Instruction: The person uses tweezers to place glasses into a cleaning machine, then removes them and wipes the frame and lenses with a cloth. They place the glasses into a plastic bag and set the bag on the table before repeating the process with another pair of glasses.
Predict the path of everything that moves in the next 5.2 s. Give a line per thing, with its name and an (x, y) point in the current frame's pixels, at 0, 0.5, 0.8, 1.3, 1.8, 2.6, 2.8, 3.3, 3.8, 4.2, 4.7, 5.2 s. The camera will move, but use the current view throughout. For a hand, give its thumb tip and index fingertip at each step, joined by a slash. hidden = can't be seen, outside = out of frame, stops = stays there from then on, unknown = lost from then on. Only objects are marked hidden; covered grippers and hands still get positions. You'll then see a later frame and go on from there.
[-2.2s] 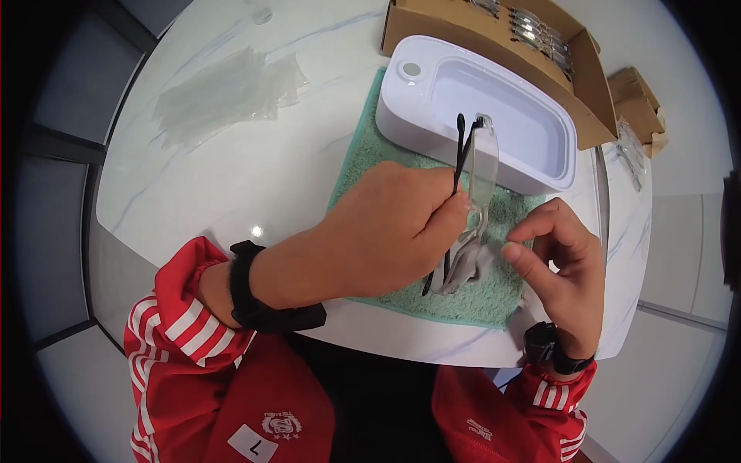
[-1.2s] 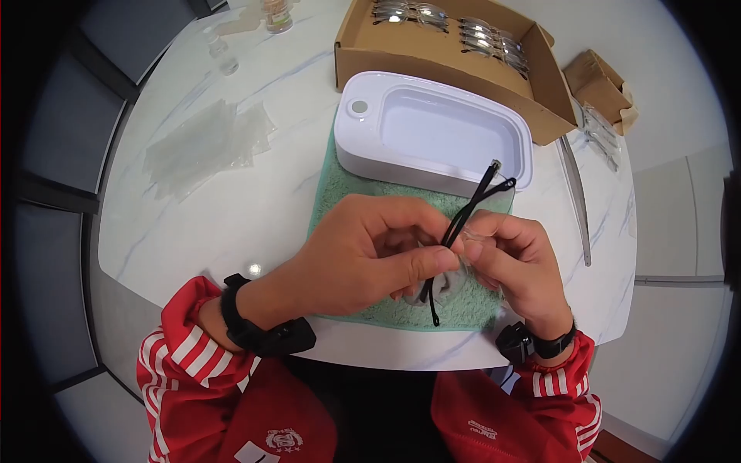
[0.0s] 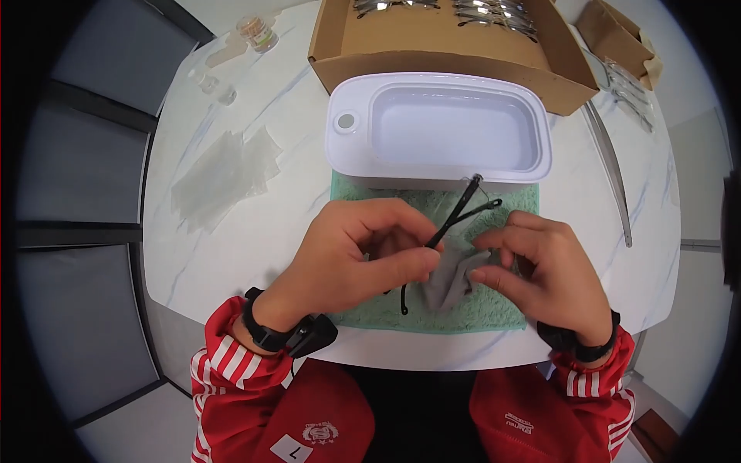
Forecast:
rimless glasses with black arms: (438, 240) (415, 226) (418, 226) (465, 243) (467, 246) (457, 229) (462, 231) (462, 248) (464, 259) (458, 237) (422, 202) (404, 193)
small grey cleaning cloth: (452, 275) (441, 277) (453, 274) (483, 256) (481, 253) (496, 223) (503, 219) (494, 232) (504, 240) (542, 197) (512, 208) (495, 230)
left hand: (425, 261)/(431, 243) (406, 245)/(411, 229) (411, 243)/(414, 233) (453, 263)/(454, 259) (453, 270)/(452, 259) (445, 251)/(451, 241) (445, 250)/(454, 239) (453, 267)/(449, 246) (452, 277)/(442, 251) (446, 257)/(447, 220) (422, 213)/(424, 205) (383, 183)/(400, 182)
right hand: (487, 277)/(490, 251) (453, 264)/(452, 250) (476, 264)/(477, 252) (499, 218)/(514, 207) (490, 232)/(508, 205) (538, 192)/(539, 174) (544, 188)/(545, 170) (518, 218)/(522, 207) (533, 220)/(534, 210) (597, 182)/(603, 170) (548, 199)/(553, 186) (520, 225)/(528, 213)

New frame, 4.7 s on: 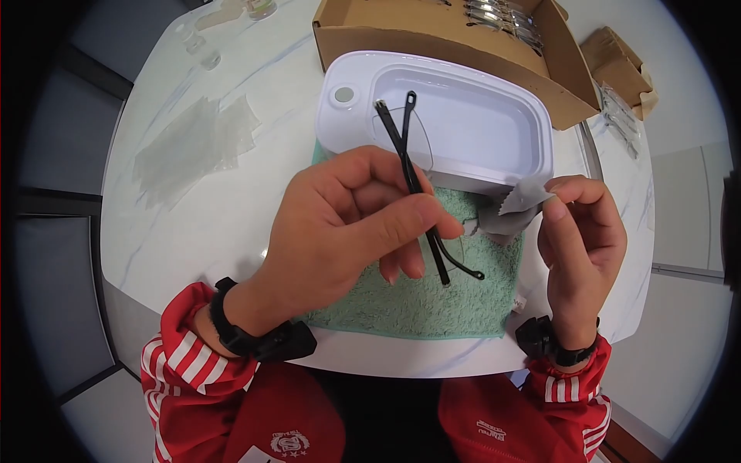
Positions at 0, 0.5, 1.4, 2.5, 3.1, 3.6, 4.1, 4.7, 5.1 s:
rimless glasses with black arms: (423, 191) (407, 176) (426, 180) (444, 212) (403, 154) (407, 198) (408, 189) (436, 234) (395, 179)
small grey cleaning cloth: (509, 211) (490, 232) (493, 223) (491, 233) (492, 230) (492, 234) (489, 235) (488, 237) (473, 239)
left hand: (423, 202)/(422, 195) (388, 160)/(402, 164) (429, 216)/(422, 186) (442, 235)/(436, 210) (375, 150)/(382, 146) (401, 182)/(404, 153) (397, 181)/(405, 153) (429, 230)/(435, 212) (384, 173)/(390, 153)
right hand: (550, 205)/(555, 192) (520, 228)/(529, 217) (494, 234)/(509, 225) (494, 252)/(516, 244) (514, 228)/(531, 218) (515, 231)/(520, 214) (514, 232)/(519, 215) (467, 273)/(486, 262) (489, 256)/(497, 237)

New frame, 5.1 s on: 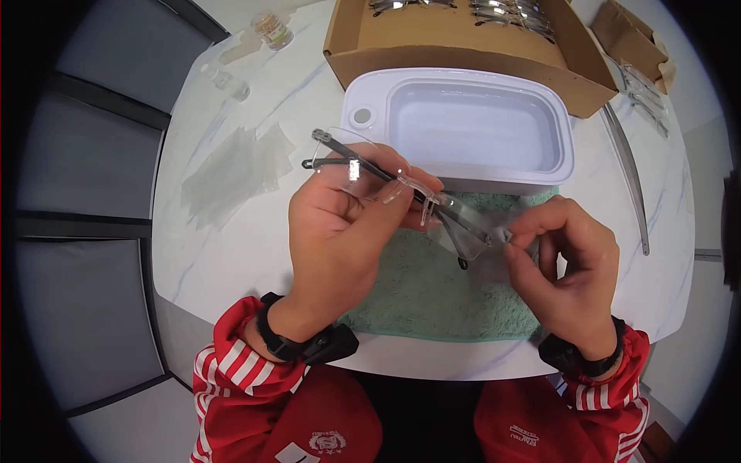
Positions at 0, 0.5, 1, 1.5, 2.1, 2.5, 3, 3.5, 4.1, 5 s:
rimless glasses with black arms: (411, 191) (422, 196) (424, 195) (433, 197) (427, 212) (428, 206) (428, 222) (427, 222) (431, 205) (434, 234)
left hand: (400, 187)/(404, 168) (409, 190)/(412, 161) (415, 192)/(419, 168) (425, 194)/(429, 174) (446, 213)/(446, 198) (447, 213)/(446, 206) (448, 209)/(444, 208) (439, 203)/(448, 204) (453, 216)/(462, 212) (456, 223)/(457, 215)
right hand: (513, 256)/(517, 237) (512, 258)/(516, 236) (487, 268)/(503, 228) (511, 242)/(516, 215) (513, 238)/(514, 216) (512, 239)/(516, 219) (515, 237)/(513, 215) (522, 235)/(516, 212) (531, 226)/(521, 191) (505, 246)/(514, 218)

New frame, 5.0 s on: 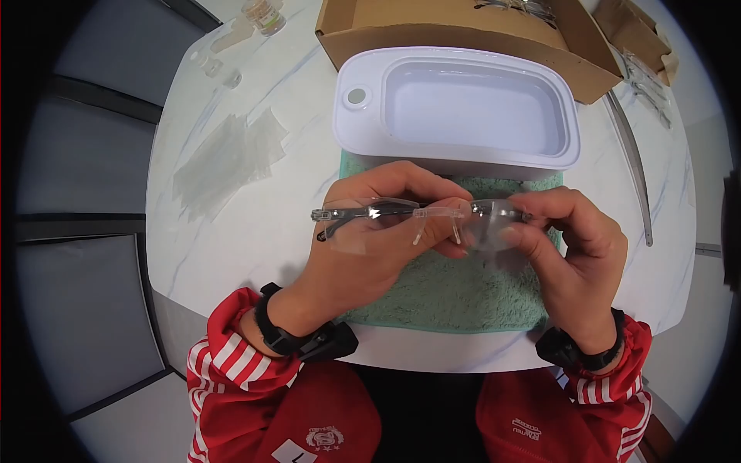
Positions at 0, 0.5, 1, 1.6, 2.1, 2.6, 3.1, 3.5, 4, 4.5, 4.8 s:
rimless glasses with black arms: (433, 219) (434, 222) (434, 212) (461, 207) (477, 229) (535, 205) (508, 223) (507, 243) (578, 274) (514, 236) (504, 233)
left hand: (457, 207)/(458, 198) (458, 210)/(459, 201) (453, 205)/(451, 196) (472, 257)/(460, 250) (480, 296)/(465, 267) (478, 271)/(480, 231) (470, 258)/(469, 247) (467, 247)/(458, 240) (470, 252)/(458, 251) (475, 261)/(459, 256) (474, 260)/(461, 257)
right hand: (509, 232)/(518, 203) (512, 231)/(521, 209) (504, 242)/(511, 201) (507, 254)/(526, 233) (479, 264)/(482, 245) (526, 236)/(533, 219) (505, 249)/(505, 223) (521, 254)/(513, 244) (540, 264)/(539, 254) (527, 257)/(527, 247) (509, 253)/(515, 233)

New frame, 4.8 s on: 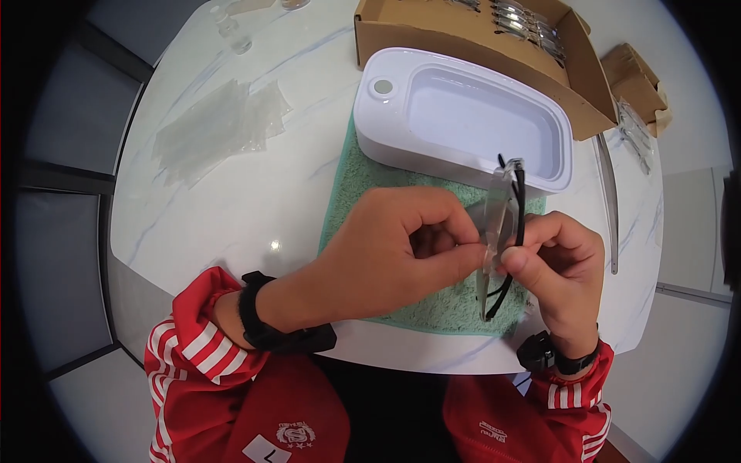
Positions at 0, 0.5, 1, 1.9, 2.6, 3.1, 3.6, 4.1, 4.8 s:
rimless glasses with black arms: (501, 241) (537, 232) (542, 223) (501, 268) (609, 190) (602, 189) (592, 192) (579, 205) (585, 205)
clear plastic bag: hidden hidden hidden hidden hidden (210, 120) (195, 118) (430, 184) (482, 167)
left hand: (473, 262)/(461, 257) (470, 255)/(457, 251) (465, 248)/(452, 242) (492, 277)/(492, 219) (377, 166)/(395, 140) (213, 99)/(210, 85) (199, 87)/(195, 83) (413, 158)/(417, 145) (500, 183)/(497, 150)
right hand: (505, 259)/(511, 241) (550, 223)/(530, 214) (553, 220)/(534, 202) (508, 307)/(504, 257) (623, 222)/(599, 171) (622, 209)/(597, 169) (616, 210)/(591, 174) (596, 224)/(580, 192) (595, 240)/(587, 195)

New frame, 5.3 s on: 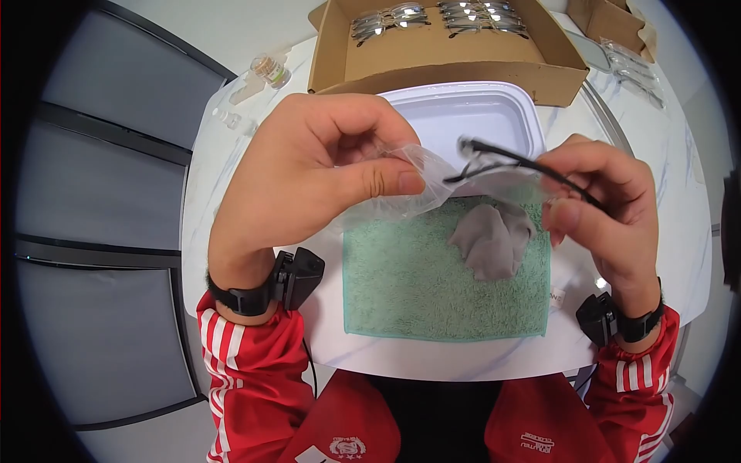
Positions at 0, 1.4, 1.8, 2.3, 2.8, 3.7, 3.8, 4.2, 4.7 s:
rimless glasses with black arms: (535, 179) (521, 261) (436, 238) (496, 198) (441, 212) (437, 201) (443, 198) (654, 72) (649, 109)
clear plastic bag: (399, 188) (518, 263) (462, 222) (507, 192) (444, 212) (446, 198) (447, 198) (652, 68) (648, 106)
left hand: (412, 188)/(406, 161) (531, 278)/(538, 252) (499, 147)/(498, 147) (472, 221)/(479, 191) (357, 195)/(372, 184) (341, 184)/(367, 179) (332, 178)/(360, 177) (301, 163)/(332, 169) (273, 153)/(301, 158)
right hand: (564, 205)/(548, 155) (634, 225)/(507, 139) (595, 149)/(517, 138) (587, 144)/(573, 159) (529, 180)/(519, 185) (530, 165)/(521, 161) (544, 164)/(535, 160) unknown

